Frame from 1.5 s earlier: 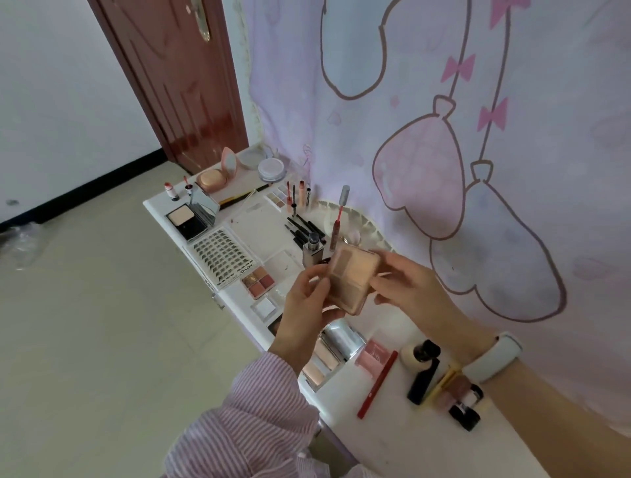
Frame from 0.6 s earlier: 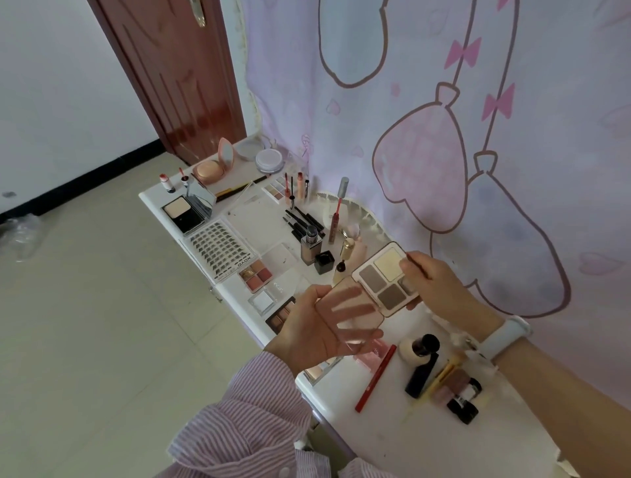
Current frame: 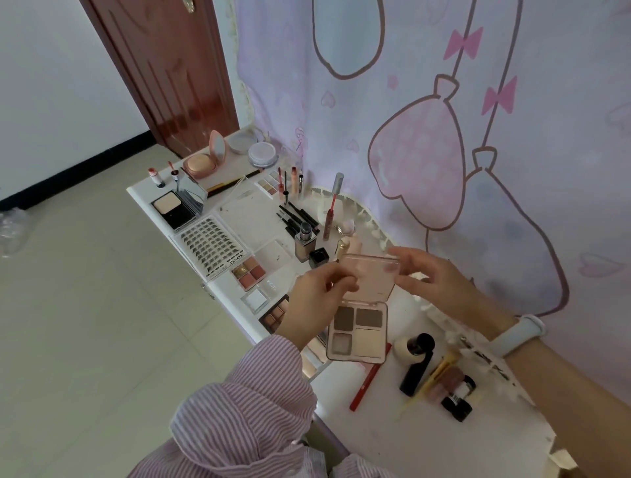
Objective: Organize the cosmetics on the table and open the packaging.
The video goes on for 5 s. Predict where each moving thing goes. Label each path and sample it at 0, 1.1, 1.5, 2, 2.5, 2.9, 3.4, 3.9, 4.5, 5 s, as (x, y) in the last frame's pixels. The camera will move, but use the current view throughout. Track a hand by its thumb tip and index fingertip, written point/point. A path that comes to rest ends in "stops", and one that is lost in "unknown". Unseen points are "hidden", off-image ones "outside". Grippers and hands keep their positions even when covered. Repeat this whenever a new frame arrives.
four-pan contour palette with clear lid: (357, 330) (370, 298) stops
cream foundation bottle: (406, 349) (406, 349) (406, 349) (410, 358) (399, 378) (386, 422) (390, 421) (395, 411) (380, 415) (364, 417)
black foundation cap with wand: (421, 344) (421, 344) (421, 344) (424, 350) (429, 365) (411, 406) (417, 411) (424, 404) (409, 407) (408, 411)
left hand: (351, 276)/(360, 278) (307, 349)/(253, 315) (318, 378)/(259, 334) (355, 426)/(336, 394) (359, 424)/(334, 394) (401, 427)/(373, 386) (398, 424)/(374, 385) (404, 412)/(382, 375) (391, 415)/(366, 376) (375, 424)/(352, 383)
right hand: (390, 274)/(380, 252) (401, 272)/(399, 280) (407, 281)/(411, 261) (401, 350)/(412, 320) (396, 371)/(401, 366) (386, 408)/(384, 392) (407, 391)/(401, 381) (410, 368)/(412, 366) (403, 384)/(394, 380) (407, 385)/(393, 384)

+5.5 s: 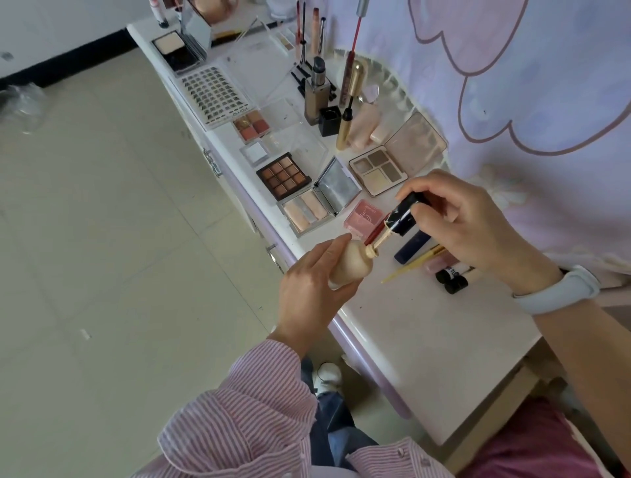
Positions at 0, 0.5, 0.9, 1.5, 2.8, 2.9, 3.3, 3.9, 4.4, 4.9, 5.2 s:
cream foundation bottle: (352, 264) (344, 256) (362, 255) (356, 243) (393, 195) (392, 197) (391, 198) (405, 192) (409, 195) stops
black foundation cap with wand: (405, 214) (427, 211) (431, 207) (478, 187) (423, 183) (424, 182) (424, 184) (426, 180) stops
small pink blush compact: (364, 219) (364, 219) (364, 219) (364, 219) (364, 219) (364, 219) (364, 219) (364, 219) (364, 219) (349, 223) (354, 236)
left hand: (362, 276)/(347, 235) (362, 265)/(339, 228) (375, 267)/(359, 225) (376, 253)/(356, 214) (418, 200)/(393, 174) (417, 204)/(391, 177) (415, 207)/(389, 181) (426, 205)/(398, 180) (385, 228)/(372, 215) (323, 271)/(318, 259) (311, 252)/(313, 243)
right hand: (408, 204)/(393, 199) (436, 205)/(422, 195) (435, 200)/(418, 189) (483, 188)/(474, 176) (409, 196)/(414, 183) (412, 191)/(416, 181) (413, 198)/(419, 186) (425, 233)/(418, 238) (414, 239)/(405, 237) (349, 242)/(358, 220) (344, 258)/(356, 224)

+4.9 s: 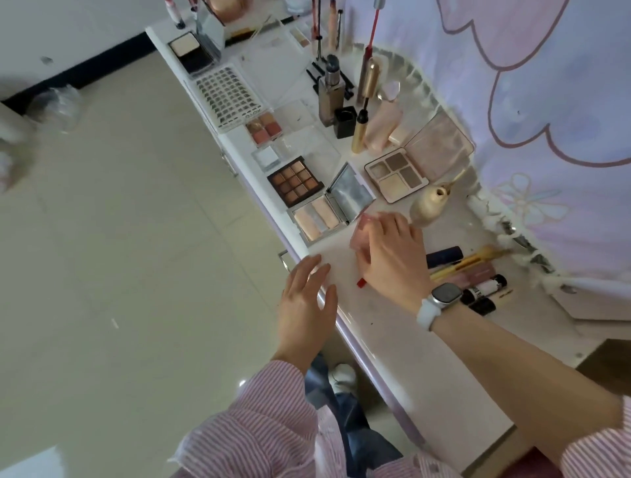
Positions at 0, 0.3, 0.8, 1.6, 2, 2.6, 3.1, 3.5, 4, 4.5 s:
small pink blush compact: (362, 233) (365, 251) (340, 285) (341, 278) (339, 262) (339, 257) stops
red eyeliner pen: (362, 282) (362, 282) (362, 282) (362, 282) (362, 282) (381, 276) (400, 261) (395, 274) (381, 273) (385, 261)
small red eyeliner cap: hidden hidden hidden hidden hidden hidden hidden hidden (320, 300) (380, 286)
left hand: (333, 284)/(329, 270) (320, 264)/(323, 254) (351, 284)/(345, 286) (353, 296)/(330, 259) (346, 276)/(319, 248) (341, 277)/(308, 248) (372, 274)/(368, 267) (369, 288)/(370, 289) (324, 295)/(325, 288) (377, 283)/(371, 283)
right hand: (362, 252)/(373, 230) (353, 273)/(368, 237) (358, 293)/(352, 247) (372, 251)/(361, 259) (378, 223)/(368, 226) (398, 260)/(392, 264) (392, 245)/(393, 259) (395, 253)/(386, 270) (389, 249)/(396, 257) (438, 246)/(428, 238)

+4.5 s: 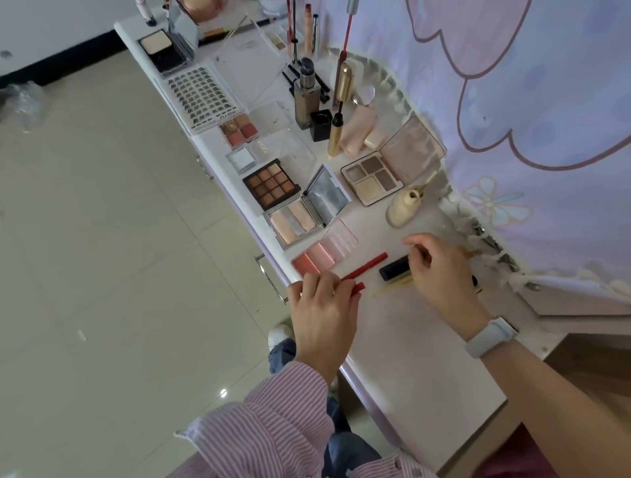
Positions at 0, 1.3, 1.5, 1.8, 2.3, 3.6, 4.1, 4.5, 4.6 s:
small red eyeliner cap: (357, 289) (351, 273) stops
navy lip balm tube: (394, 268) (374, 286) (376, 278) (383, 264) (406, 251) (401, 248) stops
navy lip balm cap: hidden (425, 288) (434, 269) (435, 257) (424, 238) stops
pink lip gloss tube: (448, 278) (448, 278) (448, 278) (448, 278) (448, 278) (455, 282) (379, 454) (379, 401) (391, 379)
pink lip gloss applicator cap: hidden hidden hidden hidden hidden hidden (407, 419) (396, 371) (403, 355)
cream lip tint tube: (478, 296) (478, 296) (478, 296) (478, 296) (478, 296) (478, 296) (478, 296) (478, 296) (481, 314)
black lip tint applicator cap: (456, 310) (456, 310) (456, 310) (456, 310) (456, 310) (456, 310) (456, 310) (456, 310) (468, 334)
left hand: (354, 286)/(348, 286) (359, 292)/(356, 278) (360, 293)/(358, 283) (392, 285)/(393, 270) (408, 260)/(396, 250) (387, 317)/(376, 288) (371, 423)/(365, 393) (357, 377)/(354, 372) (371, 359)/(370, 362)
right hand: (412, 247)/(403, 240) (407, 291)/(396, 268) (418, 271)/(410, 252) (429, 253)/(429, 236) (420, 240)/(424, 227) (441, 276)/(441, 264) (415, 381)/(405, 413) (425, 371)/(428, 338) (466, 356)/(477, 336)

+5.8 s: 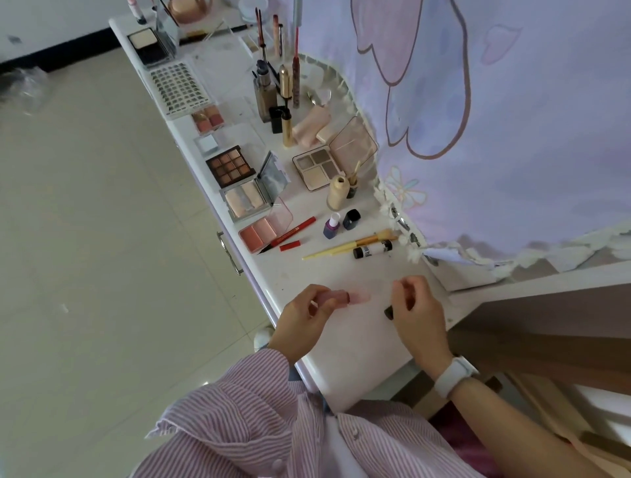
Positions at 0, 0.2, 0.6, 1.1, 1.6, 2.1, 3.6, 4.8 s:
pink lip gloss tube: (337, 299) (340, 298) (342, 298) (335, 296) (324, 297) (276, 259) (282, 262) (282, 262)
pink lip gloss applicator cap: (360, 297) (362, 297) (363, 295) (352, 292) (352, 283) (321, 262) (306, 262) (306, 262)
cream lip tint tube: hidden hidden (382, 260) (382, 260) (382, 260) (382, 260) (325, 293) (317, 300)
black lip tint applicator cap: (390, 312) (383, 298) (366, 265) (366, 265) (366, 265) (366, 265) (342, 286) (342, 295)
left hand: (334, 295)/(333, 294) (337, 296)/(336, 292) (338, 299)/(339, 291) (329, 290)/(330, 297) (328, 294)/(324, 308) (284, 263)/(277, 255) (330, 295)/(326, 282) (315, 296)/(315, 290)
right hand: (393, 282)/(392, 287) (384, 289)/(378, 291) (366, 275)/(359, 290) (345, 290)/(337, 279) (359, 290)/(347, 279) (315, 266)/(319, 259) (334, 268)/(338, 284) (325, 296)/(324, 292)

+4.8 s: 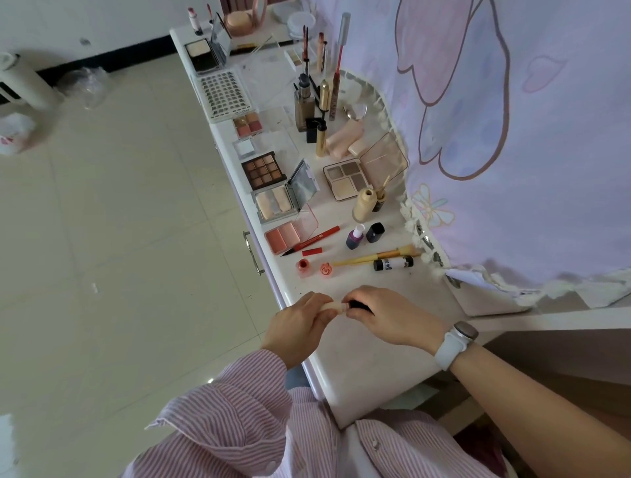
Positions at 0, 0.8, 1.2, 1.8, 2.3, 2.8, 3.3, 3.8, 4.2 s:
cream lip tint tube: (333, 309) (317, 294) (314, 293) (317, 294) stops
black lip tint applicator cap: (359, 306) (360, 286) (363, 283) (368, 286) (368, 280) (343, 286) stops
white tube with black ends: (393, 263) (393, 263) (393, 263) (393, 263) (393, 263) (393, 263) (380, 264) (381, 272) (382, 280)
yellow-handled makeup brush: (378, 256) (378, 256) (378, 256) (378, 256) (378, 256) (378, 256) (378, 256) (378, 256) (371, 227)
left hand: (332, 303)/(332, 297) (321, 301)/(317, 290) (321, 298)/(314, 289) (322, 298)/(315, 289) (322, 298)/(313, 289) (324, 297)/(311, 288) (324, 306)/(281, 269) (324, 305)/(281, 269) (302, 297)/(284, 268)
right hand: (342, 304)/(340, 301) (352, 290)/(350, 288) (352, 287)/(352, 290) (359, 290)/(356, 289) (362, 286)/(360, 268) (337, 294)/(343, 283) (374, 264)/(376, 260) (372, 261)/(371, 262) (372, 225)/(376, 221)

